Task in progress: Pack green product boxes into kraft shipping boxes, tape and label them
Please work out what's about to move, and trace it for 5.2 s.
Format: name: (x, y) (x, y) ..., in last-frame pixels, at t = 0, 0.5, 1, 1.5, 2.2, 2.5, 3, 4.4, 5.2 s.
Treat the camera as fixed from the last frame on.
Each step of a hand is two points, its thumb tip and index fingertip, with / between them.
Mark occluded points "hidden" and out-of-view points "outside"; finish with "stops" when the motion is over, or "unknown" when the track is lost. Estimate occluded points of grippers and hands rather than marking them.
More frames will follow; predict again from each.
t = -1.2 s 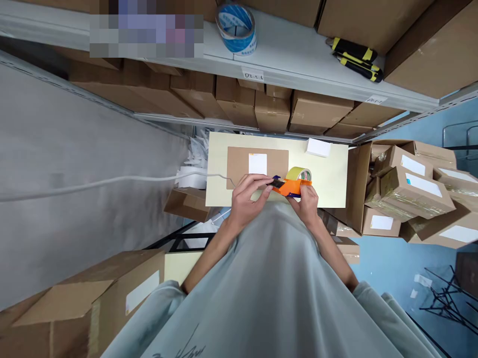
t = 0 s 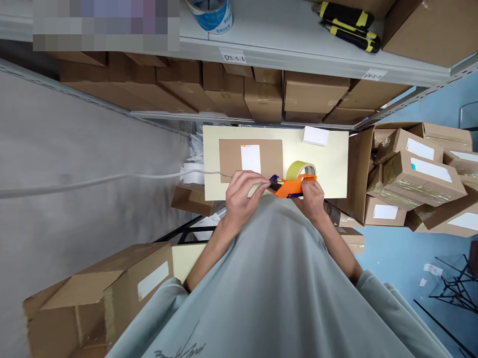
orange and blue tape dispenser: (293, 183) (314, 189) (305, 174) (303, 169) (301, 169) (301, 168) (301, 169) (314, 165) (284, 173)
labeled kraft shipping box: (251, 159) (251, 159) (251, 159) (251, 159) (252, 156) (255, 156) (253, 155) (257, 173) (238, 171)
left hand: (267, 184)/(267, 183) (265, 190)/(264, 192) (262, 188)/(260, 188) (260, 179)/(253, 179) (268, 184)/(264, 175) (277, 185)/(277, 177) (281, 140)/(271, 129) (286, 177)/(285, 165) (238, 172)/(219, 170)
right hand: (288, 190)/(296, 192) (309, 196)/(315, 196) (303, 182)/(307, 177) (300, 176)/(305, 172) (298, 175)/(303, 169) (297, 175)/(302, 168) (297, 176)/(302, 171) (316, 166)/(318, 165) (290, 175)/(288, 172)

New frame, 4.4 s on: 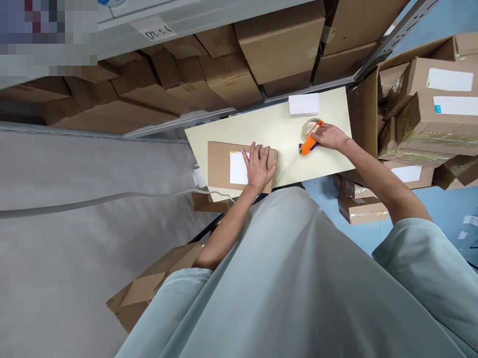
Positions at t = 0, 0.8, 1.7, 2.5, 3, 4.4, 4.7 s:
orange and blue tape dispenser: (310, 139) (279, 157) (266, 188) (269, 116) (276, 156) hidden (276, 141)
labeled kraft shipping box: (240, 166) (227, 168) (233, 160) (235, 161) (231, 156) (221, 153) (210, 155)
left hand: (277, 162)/(272, 149) (226, 169)/(208, 170) (243, 150)/(218, 143) (243, 150)/(219, 144) (242, 147)/(224, 133) (255, 151)/(257, 151) (255, 150)/(257, 149)
right hand: (312, 140)/(314, 138) (285, 158)/(282, 154) (274, 188)/(270, 183) (278, 122)/(279, 122) (280, 166)/(279, 165) unknown

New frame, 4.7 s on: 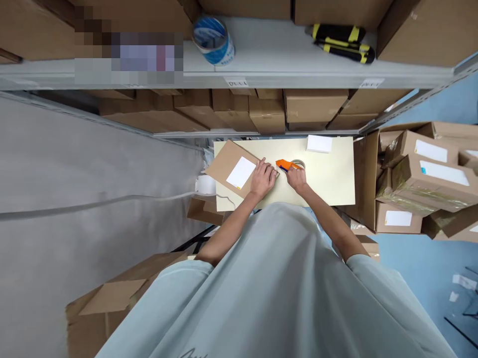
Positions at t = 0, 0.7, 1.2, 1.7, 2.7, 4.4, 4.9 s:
orange and blue tape dispenser: (289, 166) (282, 116) (271, 41) (279, 34) (283, 35) stops
labeled kraft shipping box: (239, 170) (234, 176) (223, 183) (223, 183) (247, 172) (243, 177) (241, 178)
left hand: (274, 171)/(276, 171) (278, 179)/(281, 177) (277, 104)/(271, 65) (233, 118)/(231, 100) (251, 191)/(246, 191) (211, 180)/(210, 174) (219, 180)/(215, 175)

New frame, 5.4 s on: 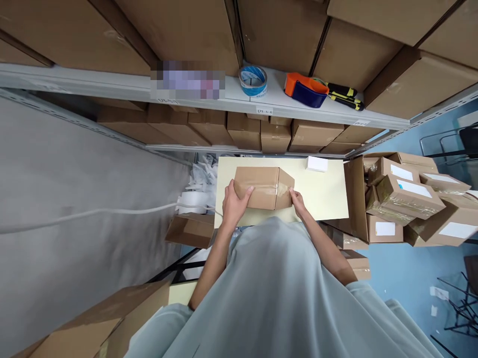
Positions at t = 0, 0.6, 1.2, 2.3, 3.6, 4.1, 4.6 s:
labeled kraft shipping box: (264, 188) (293, 197) (317, 226) (346, 239) hidden hidden (346, 260)
left hand: (251, 188)/(234, 179) (269, 194)/(269, 190) (328, 219)/(320, 215) unknown
right hand: (291, 188)/(289, 196) (314, 212)/(320, 209) (379, 250)/(378, 248) (393, 257)/(395, 252) (272, 293)/(269, 276) outside outside

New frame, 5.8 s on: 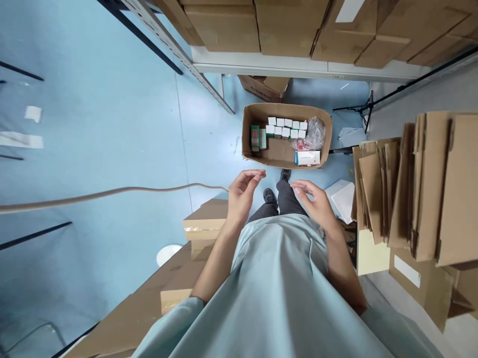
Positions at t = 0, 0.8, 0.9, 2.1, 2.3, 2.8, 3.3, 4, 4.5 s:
green product box with white ends: (270, 129) (270, 129) (270, 129) (265, 141) (267, 145) (284, 143) (347, 245) outside outside
left hand: (260, 175)/(261, 176) (264, 126)/(261, 124) (262, 131)/(259, 125) (262, 144)/(262, 138) (263, 150)/(263, 142) (272, 154)/(282, 135) (326, 239)/(355, 236) outside outside
right hand: (295, 188)/(291, 183) (272, 129)/(273, 132) (270, 130)/(271, 131) (271, 138)/(272, 137) (272, 139)/(272, 141) (298, 146)/(293, 141) (366, 277)/(357, 263) outside outside

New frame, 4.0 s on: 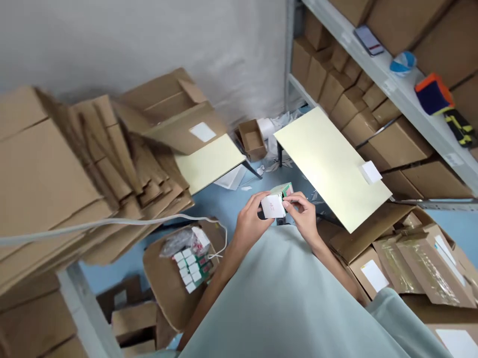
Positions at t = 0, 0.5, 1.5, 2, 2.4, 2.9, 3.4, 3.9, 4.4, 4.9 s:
green product box with white ends: (276, 203) (323, 154) (322, 152) (313, 149) (306, 144) (313, 146) (313, 152) (311, 151) (327, 140) (329, 141)
left hand: (270, 214)/(271, 195) (315, 158)/(323, 149) (316, 155)/(326, 147) (312, 149)/(314, 139) (305, 137)/(302, 131) (306, 138)/(305, 135) (306, 141)/(307, 141) (308, 140)/(305, 141) (320, 144)/(316, 148) (321, 147)/(317, 142)
right hand: (283, 202)/(281, 201) (334, 152)/(330, 154) (328, 153)/(330, 157) (321, 151)/(318, 155) unknown

